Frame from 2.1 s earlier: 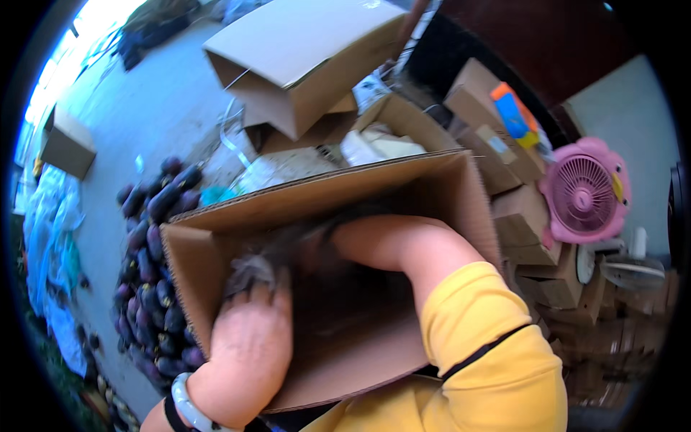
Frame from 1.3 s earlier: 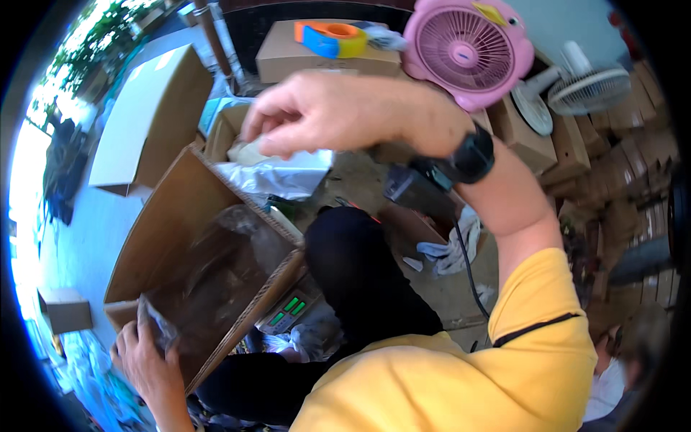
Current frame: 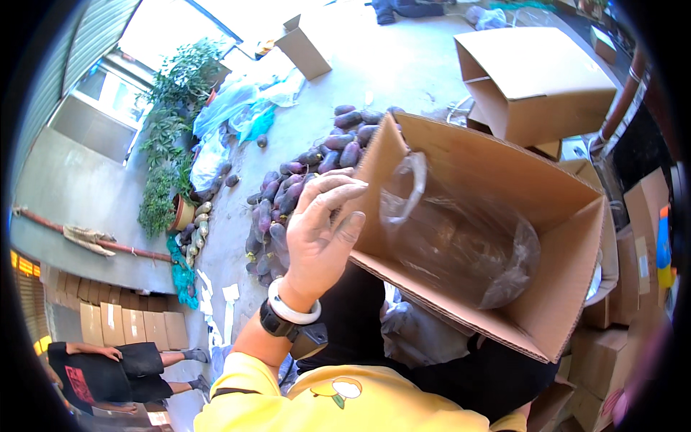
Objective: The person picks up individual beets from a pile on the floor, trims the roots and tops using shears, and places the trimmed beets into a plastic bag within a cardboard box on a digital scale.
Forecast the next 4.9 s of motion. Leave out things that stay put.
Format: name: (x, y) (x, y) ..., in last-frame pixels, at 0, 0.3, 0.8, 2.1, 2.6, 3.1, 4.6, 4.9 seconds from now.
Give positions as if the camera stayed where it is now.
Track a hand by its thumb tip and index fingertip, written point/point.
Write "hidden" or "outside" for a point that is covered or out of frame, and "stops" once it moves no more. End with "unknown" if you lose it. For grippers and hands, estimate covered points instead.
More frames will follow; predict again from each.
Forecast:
orange and black cutter: hidden hidden hidden (340, 279) (291, 291) (282, 292) (297, 306) (309, 307)
purple beet: hidden hidden (290, 261) (293, 261) (260, 270) (251, 288) (260, 267) (260, 261)
left hand: (360, 215)/(359, 188) (303, 220)/(305, 210) (321, 302)/(324, 300) (299, 263)/(303, 254) (281, 284)/(265, 254) (277, 302)/(262, 267) (280, 279)/(257, 252) (273, 276)/(263, 247)
right hand: (545, 339)/(544, 343) (547, 340)/(542, 346) (629, 354)/(610, 360) (338, 274)/(343, 266) (284, 289)/(287, 278) (278, 300)/(279, 290) (286, 280)/(287, 280) (293, 291)/(299, 272)

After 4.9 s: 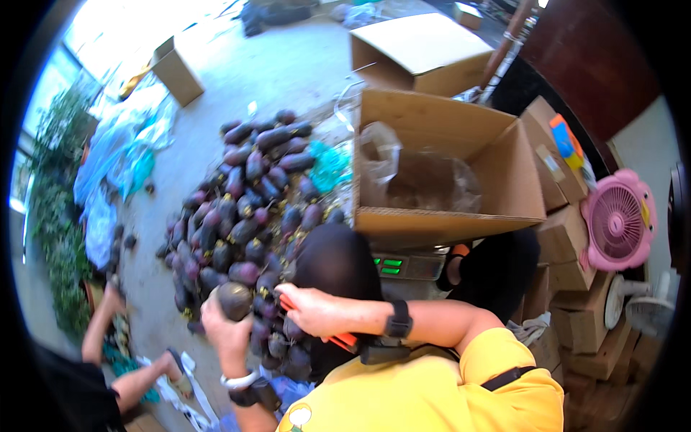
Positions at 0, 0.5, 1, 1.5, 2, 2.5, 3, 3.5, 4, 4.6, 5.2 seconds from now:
open cardboard box: (445, 167) (439, 185) (413, 205) (413, 216) (444, 185) (429, 178) (429, 167) (433, 173) stops
orange and black cutter: (315, 319) (558, 206) (544, 214) (547, 219) (548, 218) (545, 210) (539, 198) (492, 251) (391, 290) (325, 307) (298, 329)
purple beet: (233, 300) (426, 161) (424, 204) hidden hidden hidden hidden hidden hidden hidden hidden
purple beet: (245, 273) (245, 273) (245, 273) (245, 273) (245, 273) (245, 273) (245, 273) (245, 273) (252, 267) (241, 305) (258, 330)
left hand: (248, 313)/(223, 286) (410, 209)/(415, 122) (424, 215)/(415, 207) (427, 245)/(423, 241) (377, 136)/(382, 119) (260, 338)/(257, 328) (273, 327)/(272, 318) (258, 306)/(258, 301) (256, 253)/(259, 275) (264, 315)/(230, 291) (282, 338)/(246, 309)
right hand: (292, 312)/(282, 291) (540, 208)/(556, 191) (529, 223)/(535, 205) (535, 235)/(547, 208) (548, 201)/(550, 191) (538, 183)/(547, 172) (528, 185)/(534, 164) (474, 238)/(474, 201) (386, 288)/(375, 260) (317, 303)/(309, 298) (278, 335)/(274, 334)

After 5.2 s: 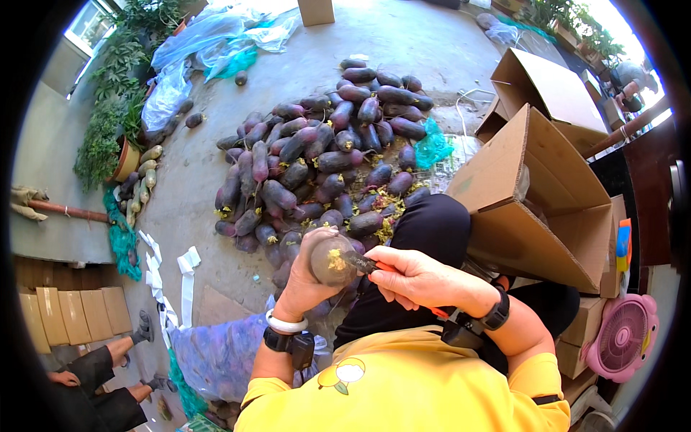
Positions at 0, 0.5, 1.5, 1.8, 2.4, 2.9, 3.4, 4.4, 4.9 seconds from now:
open cardboard box: (531, 203) (531, 203) (531, 203) (531, 203) (512, 214) (504, 230) (523, 235) (523, 208) (529, 202)
orange and black cutter: (394, 276) (404, 274) (402, 278) (579, 260) (597, 282) (595, 293) (596, 290) (601, 291) (537, 277)
purple beet: (334, 260) (341, 255) (317, 227) (365, 177) (531, 226) (500, 237) hidden hidden hidden
left hand: (352, 280)/(333, 234) (348, 278)/(338, 229) (313, 253)/(305, 210) (362, 224)/(353, 149) (517, 233)/(506, 220) (491, 238)/(496, 234) (583, 192)/(580, 182) (282, 194)/(262, 203) (299, 198)/(281, 194)
right hand: (372, 274)/(361, 271) (378, 267)/(370, 269) (382, 260)/(375, 237) (572, 262)/(583, 240) (588, 279)/(598, 270) (585, 292)/(595, 282) (597, 281)/(601, 270) (611, 270)/(616, 264) (543, 255)/(543, 237)

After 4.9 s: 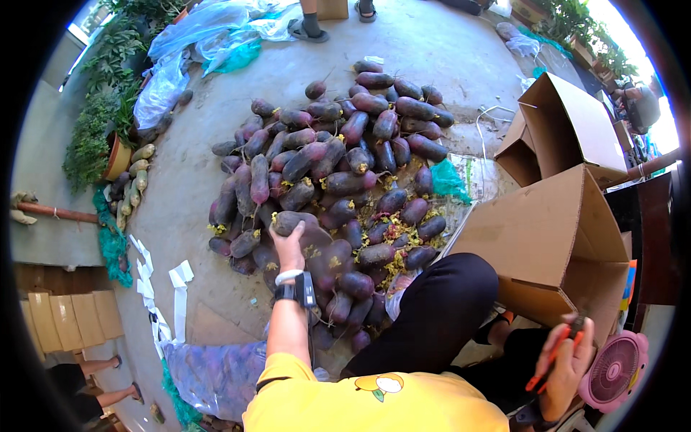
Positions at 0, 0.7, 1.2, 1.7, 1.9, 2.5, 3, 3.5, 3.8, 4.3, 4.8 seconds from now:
open cardboard box: (542, 248) (542, 248) (542, 248) (542, 248) (542, 248) (542, 248) (542, 248) (528, 259) (521, 267) (520, 266) (538, 248)
orange and black cutter: (556, 352) (413, 363) (421, 355) (396, 355) (399, 343) (407, 340) (551, 341) (599, 335) (596, 341) (593, 345) (592, 339)
purple beet: (294, 224) (343, 312) (354, 309) (352, 293) (350, 287) (349, 294) (372, 270) (561, 273) (523, 262) hidden hidden
left hand: (301, 225)/(281, 217) (363, 322)/(343, 288) (370, 319)/(357, 286) (362, 299)/(345, 273) (350, 295)/(338, 270) (358, 308)/(350, 273) (412, 320)/(399, 225) (552, 283)/(541, 266) (517, 267)/(513, 259) (545, 273)/(543, 266) (401, 151)/(405, 103)
right hand: (566, 332)/(568, 312) (393, 343)/(382, 348) (396, 335)/(385, 338) (390, 311)/(371, 319) (398, 300)/(381, 304) (391, 304)/(391, 309) (543, 349)/(552, 329) (594, 331)/(601, 325) (588, 340)/(596, 331) (590, 342)/(597, 334) (601, 325)/(602, 320)

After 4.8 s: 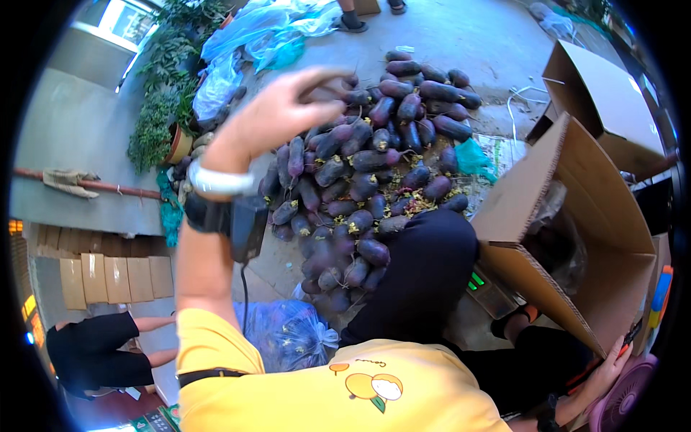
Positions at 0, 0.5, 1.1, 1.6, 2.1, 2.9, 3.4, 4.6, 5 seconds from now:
open cardboard box: (567, 238) (576, 240) (581, 257) (568, 228) (568, 228) (568, 228) (568, 228) (558, 242) (536, 243)
orange and black cutter: (610, 354) (636, 349) (630, 374) (481, 321) (355, 297) (374, 289) (360, 310) (617, 345) (612, 354)
purple beet: (284, 212) (284, 212) (286, 210) (292, 228) (308, 268) (325, 253) (310, 233) (651, 258) (577, 255)
left hand: (337, 115)/(348, 81) (282, 228)/(281, 231) (292, 206)/(278, 211) (286, 213)/(306, 209) (323, 233)/(344, 224) (337, 222)/(351, 216) (308, 212)/(321, 203) (584, 275)/(637, 223) (538, 261)/(559, 248)
right hand: (622, 338)/(625, 333) (638, 334)/(642, 332) (637, 360)/(637, 360) (480, 318)/(491, 292) (360, 311)/(361, 299) (368, 300)/(373, 289) (352, 272)/(349, 278) (612, 336)/(627, 334) (603, 343)/(612, 340)

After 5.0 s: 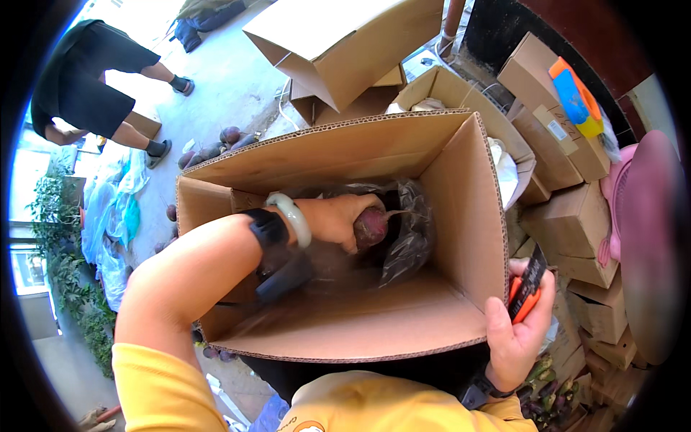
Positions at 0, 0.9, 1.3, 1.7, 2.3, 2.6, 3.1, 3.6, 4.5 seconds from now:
open cardboard box: (345, 235) (387, 204) (389, 181) (413, 170) (405, 191) (399, 193) (383, 169) stops
orange and black cutter: (526, 289) (529, 269) (551, 249) (574, 239) (582, 257) (580, 251) (314, 393) (207, 386) (216, 379)
purple beet: (213, 272) (213, 272) (213, 272) (213, 272) (222, 259) (216, 270) (179, 359) (187, 384) (194, 377)
left hand: (357, 252)/(382, 210) (374, 234)/(376, 213) (103, 277)/(97, 243) (230, 326)/(225, 321) (231, 260)/(226, 256) (227, 277)/(217, 266) (173, 346)/(181, 329) (180, 364)/(188, 351) (189, 354)/(195, 346)
right hand: (487, 299)/(516, 265) (511, 275)/(531, 240) (548, 238)/(554, 218) (566, 218)/(574, 199) (576, 242)/(590, 220) (569, 250)/(584, 228) (312, 396)/(306, 369) (216, 394)/(210, 385) (222, 386)/(219, 377)

